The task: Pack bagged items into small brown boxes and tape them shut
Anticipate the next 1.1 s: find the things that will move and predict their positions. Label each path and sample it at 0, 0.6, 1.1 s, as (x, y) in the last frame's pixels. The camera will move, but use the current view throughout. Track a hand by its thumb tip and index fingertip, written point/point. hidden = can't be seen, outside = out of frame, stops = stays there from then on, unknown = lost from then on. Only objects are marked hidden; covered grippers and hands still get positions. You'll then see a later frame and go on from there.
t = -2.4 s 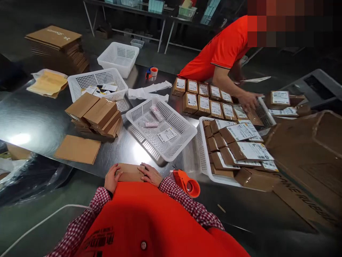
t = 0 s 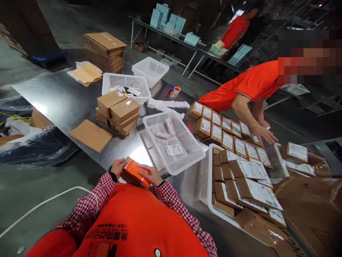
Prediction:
left hand: (131, 160)/(130, 163) (122, 155)/(119, 155) (119, 156)/(119, 158)

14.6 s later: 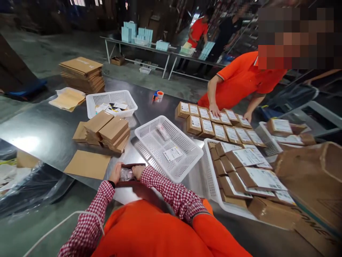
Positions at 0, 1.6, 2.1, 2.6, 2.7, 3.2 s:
orange tape dispenser: (207, 207) (207, 207) (207, 207) (206, 218) (198, 214) (143, 192)
small brown cardboard box: (128, 176) (139, 193) (137, 188) (135, 187) (137, 188) (132, 190)
left hand: (121, 163)/(124, 166) (133, 192)/(131, 182) (126, 181)/(124, 175) (126, 178)/(127, 173) stops

